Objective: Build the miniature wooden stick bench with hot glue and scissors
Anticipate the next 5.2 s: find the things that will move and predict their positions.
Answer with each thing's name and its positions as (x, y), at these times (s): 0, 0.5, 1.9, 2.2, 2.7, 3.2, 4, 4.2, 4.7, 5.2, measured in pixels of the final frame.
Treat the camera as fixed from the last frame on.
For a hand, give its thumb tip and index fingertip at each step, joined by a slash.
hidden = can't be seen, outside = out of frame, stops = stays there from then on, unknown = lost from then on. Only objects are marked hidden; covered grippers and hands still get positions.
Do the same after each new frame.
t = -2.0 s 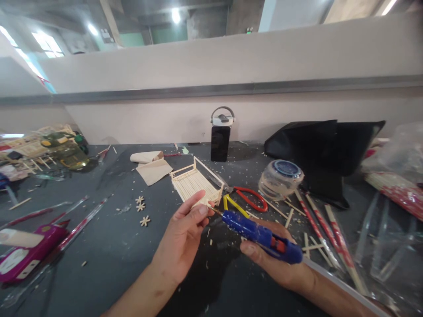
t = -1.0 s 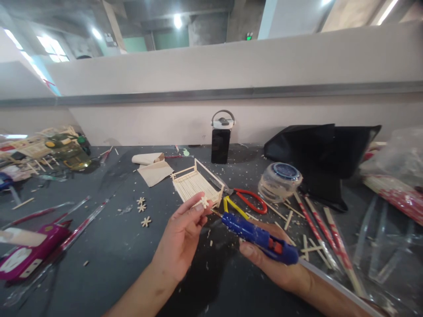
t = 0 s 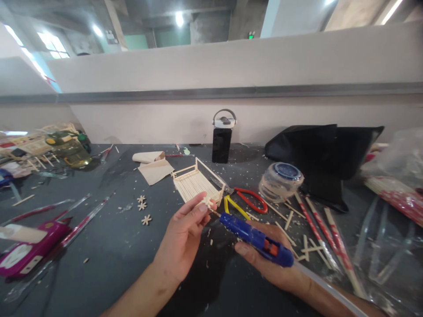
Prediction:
blue hot glue gun: (255, 238) (256, 237) (255, 243) (273, 220) (298, 165) (294, 165) (303, 173) stops
small wooden stick star: (208, 203) (209, 202) (208, 203) (208, 203) (211, 206) (192, 212) (202, 221) (202, 221) (201, 220) (197, 211)
left hand: (206, 205)/(206, 194) (208, 205)/(206, 194) (207, 204)/(205, 193) (206, 204)/(203, 191) (210, 210)/(200, 190) (192, 213)/(183, 190) (199, 224)/(185, 197) (199, 223)/(186, 197) (199, 223)/(188, 199) (189, 218)/(185, 185)
right hand: (236, 243)/(257, 255) (236, 242)/(257, 254) (239, 246)/(255, 256) (255, 220)/(263, 218) (303, 174)/(291, 161) (300, 173)/(289, 155) (213, 226)/(206, 217) (212, 221)/(205, 219) (207, 224)/(199, 220) (205, 212)/(198, 211)

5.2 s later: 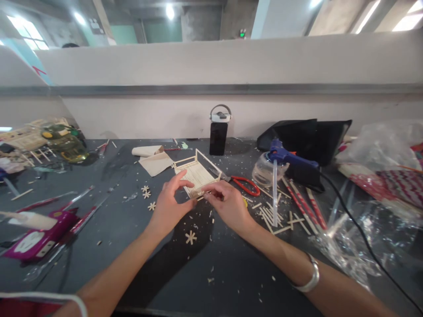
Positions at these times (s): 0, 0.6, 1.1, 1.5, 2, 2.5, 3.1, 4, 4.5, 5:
left hand: (194, 200)/(188, 171) (199, 195)/(190, 173) (197, 194)/(190, 174) (197, 193)/(189, 174) (196, 193)/(189, 175) (195, 193)/(190, 177) stops
right hand: (207, 194)/(201, 193) (205, 194)/(199, 192) (204, 194)/(197, 192) (208, 193)/(201, 191) (208, 194)/(202, 191) (209, 191)/(203, 188) (207, 191)/(200, 186) (196, 191)/(193, 190) (196, 189)/(194, 191) (196, 191)/(195, 193)

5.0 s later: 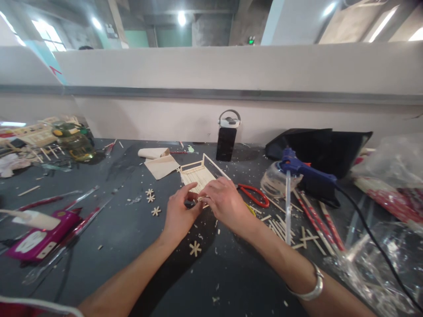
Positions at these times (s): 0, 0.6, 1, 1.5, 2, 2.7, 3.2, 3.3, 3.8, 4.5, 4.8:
left hand: (201, 200)/(199, 185) (200, 201)/(198, 186) (201, 201)/(198, 185) (201, 201)/(198, 185) (200, 203)/(200, 185) (168, 190)/(171, 199) (189, 196)/(189, 195) (199, 203)/(197, 194) (203, 201)/(202, 202) (201, 201)/(199, 205) (200, 201)/(198, 204)
right hand: (203, 198)/(202, 200) (203, 198)/(198, 197) (204, 197)/(200, 200) (207, 196)/(202, 201) (204, 195)/(197, 190) (274, 151)/(267, 164) (247, 156)/(254, 175) (231, 171)/(228, 177) (206, 198)/(205, 198) (209, 199)/(205, 200) (211, 200)/(205, 200)

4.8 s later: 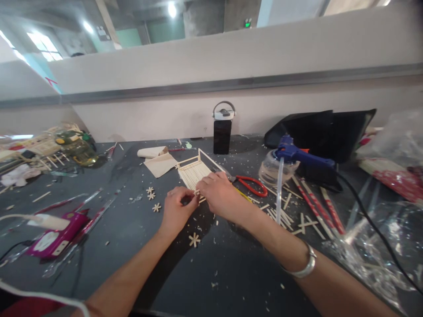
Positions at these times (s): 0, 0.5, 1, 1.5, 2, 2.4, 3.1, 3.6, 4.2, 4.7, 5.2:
left hand: (197, 195)/(195, 198) (197, 195)/(195, 198) (197, 194)/(195, 198) (197, 199)/(196, 197) (197, 196)/(196, 199) (197, 195)/(196, 199) (185, 192)/(184, 192) (178, 188)/(179, 185) (186, 188)/(187, 188) (187, 191)/(185, 190) (187, 190)/(187, 191)
right hand: (207, 194)/(202, 194) (208, 195)/(202, 195) (208, 194)/(201, 194) (208, 193)/(197, 188) (207, 194)/(201, 196) (209, 193)/(202, 195) (299, 118)/(291, 127) (245, 143)/(251, 161) (214, 173)/(206, 172) (187, 189)/(185, 189) (185, 188)/(188, 188)

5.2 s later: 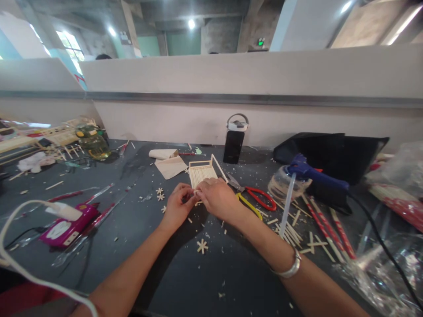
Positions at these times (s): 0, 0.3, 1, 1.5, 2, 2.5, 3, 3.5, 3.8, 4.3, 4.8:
small wooden stick star: (164, 209) (164, 209) (164, 209) (164, 209) (164, 209) (164, 209) (164, 209) (164, 209) (164, 209) (165, 209) (197, 186)
left hand: (199, 194)/(198, 196) (200, 194)/(198, 196) (199, 195)/(197, 196) (198, 195)/(197, 196) (199, 197)/(198, 192) (179, 186)/(182, 197) (191, 194)/(189, 183) unknown
right hand: (198, 193)/(199, 193) (199, 192)/(200, 193) (204, 194)/(202, 196) (206, 194)/(202, 195) (201, 187)/(195, 182) (287, 135)/(280, 144) (304, 130)/(292, 129) (340, 125)/(331, 152) (420, 108)/(372, 129) (255, 164)/(246, 157) (250, 206)/(247, 191)

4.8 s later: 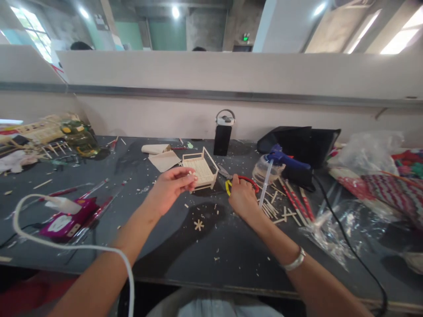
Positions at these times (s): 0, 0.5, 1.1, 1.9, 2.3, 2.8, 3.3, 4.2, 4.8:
blue hot glue gun: (285, 159) (285, 159) (285, 159) (285, 159) (292, 176) (302, 148) (282, 154) (272, 151) (272, 151)
scissors with red and yellow handles: (231, 181) (230, 183) (234, 177) (317, 162) (294, 179) (321, 160) (302, 161) (226, 204) (229, 205)
small wooden stick star: (192, 174) (201, 176) (200, 180) (200, 184) (204, 187) (190, 178) (181, 173) (203, 187) (208, 190)
left hand: (194, 178)/(194, 173) (201, 177)/(199, 174) (204, 180)/(202, 179) (204, 184)/(203, 185) (208, 187)/(207, 188) (194, 177)/(193, 180) (185, 173)/(184, 175) (209, 191)/(208, 187) (216, 194)/(215, 191)
right hand: (237, 190)/(235, 178) (236, 189)/(238, 184) (224, 186)/(228, 170) (295, 166)/(305, 153) (288, 182)/(290, 173) (298, 162)/(313, 151) (290, 162)/(294, 149) (223, 209)/(221, 196) (226, 205)/(224, 196)

